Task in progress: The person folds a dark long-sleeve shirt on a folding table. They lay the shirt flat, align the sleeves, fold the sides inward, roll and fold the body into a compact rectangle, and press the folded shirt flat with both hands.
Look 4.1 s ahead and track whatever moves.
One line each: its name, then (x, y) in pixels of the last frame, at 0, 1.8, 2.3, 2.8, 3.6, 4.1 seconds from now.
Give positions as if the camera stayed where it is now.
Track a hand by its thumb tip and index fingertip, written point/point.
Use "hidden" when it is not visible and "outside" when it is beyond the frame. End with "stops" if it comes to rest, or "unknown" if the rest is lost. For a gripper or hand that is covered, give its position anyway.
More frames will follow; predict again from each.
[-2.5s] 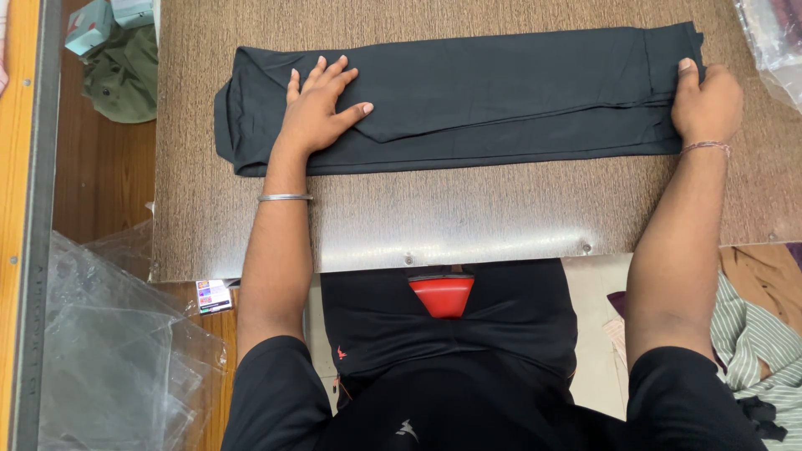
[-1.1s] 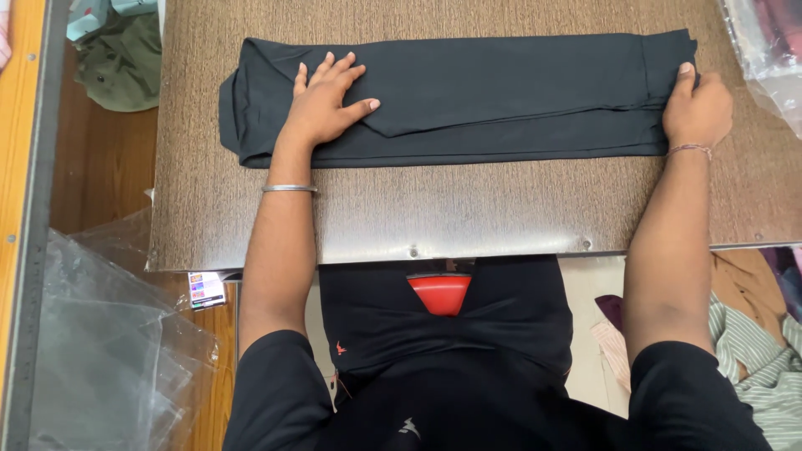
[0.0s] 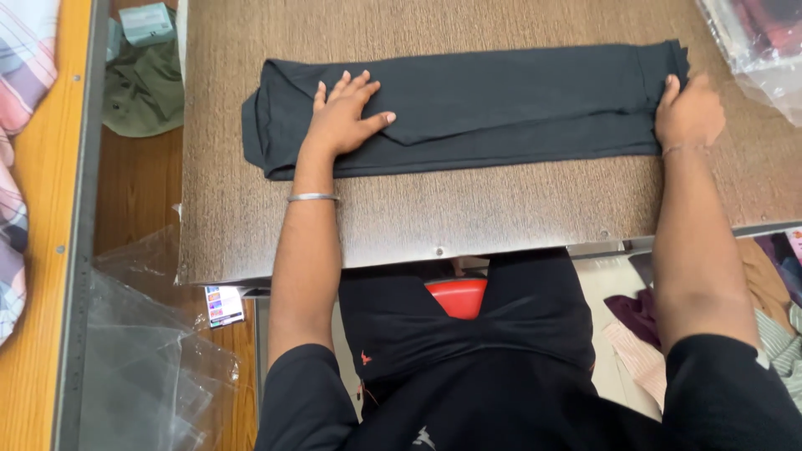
dark long-sleeve shirt: (470, 110) hidden hidden hidden (457, 114) (453, 113)
left hand: (391, 122)/(376, 85) (401, 130)/(399, 89) (400, 132)/(399, 92) stops

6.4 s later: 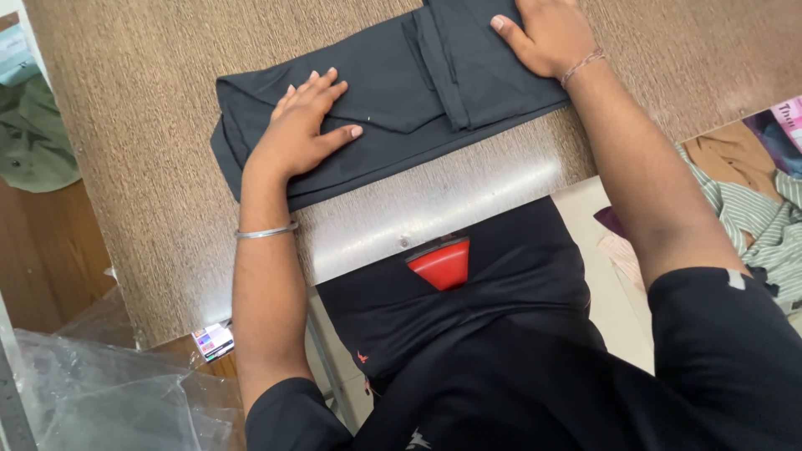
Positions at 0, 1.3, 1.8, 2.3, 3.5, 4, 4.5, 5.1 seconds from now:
left hand: (357, 135)/(342, 83) (352, 138)/(337, 87) (352, 144)/(337, 93) (348, 143)/(335, 94) (347, 142)/(335, 95) (361, 137)/(350, 102) (454, 93)/(431, 23) (471, 107)/(439, 50)
right hand: (496, 24)/(517, 4) (498, 80)/(513, 23) (503, 68)/(521, 11) (498, 78)/(514, 24) (401, 90)/(409, 24) (399, 96)/(407, 30) (460, 22)/outside (426, 43)/(425, 0)

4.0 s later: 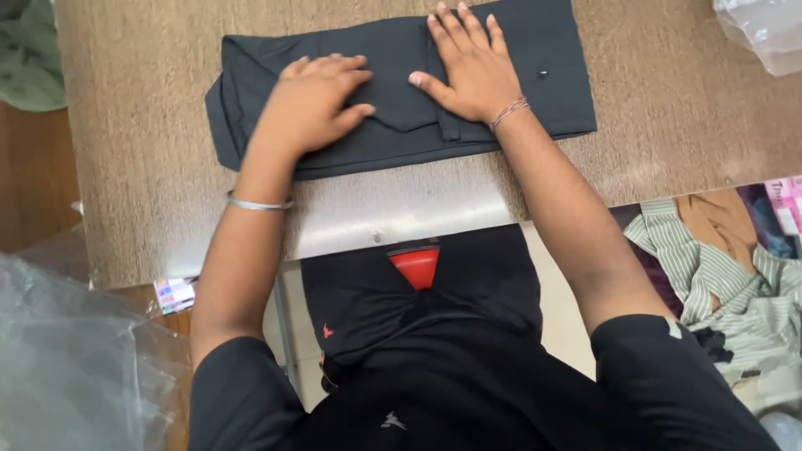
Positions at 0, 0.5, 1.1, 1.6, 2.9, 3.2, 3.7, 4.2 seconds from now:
left hand: (366, 113)/(363, 76) (466, 89)/(457, 14) (481, 107)/(462, 45) (488, 103)/(469, 42) (474, 94)/(481, 48) stops
right hand: (413, 81)/(434, 18) (485, 18)/outside (449, 34)/outside (494, 20)/outside (491, 47)/outside (495, 42)/outside (514, 38)/outside (493, 50)/outside

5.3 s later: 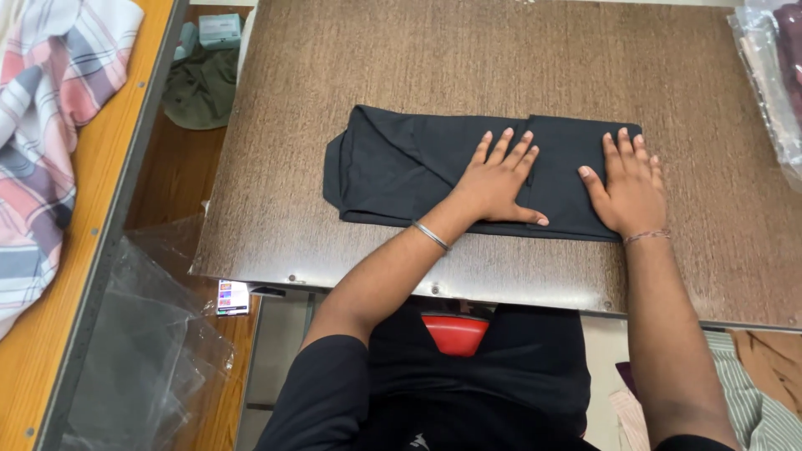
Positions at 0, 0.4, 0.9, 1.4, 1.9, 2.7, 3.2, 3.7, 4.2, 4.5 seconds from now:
left hand: (541, 224)/(531, 146) (543, 224)/(531, 144) (542, 225)/(530, 147) (537, 228)/(526, 150) (535, 228)/(522, 148) (536, 225)/(523, 148) (535, 227)/(522, 148) (540, 219)/(530, 147) (542, 211)/(546, 183) (541, 211)/(545, 186)
right hand: (584, 169)/(611, 135) (600, 159)/(633, 131) (590, 146)/(630, 119) (596, 148)/(634, 121) (533, 173)/(541, 139) (547, 161)/(559, 131) (556, 160)/(567, 133) (555, 165)/(569, 134) (558, 163)/(572, 133) (564, 161)/(577, 136)

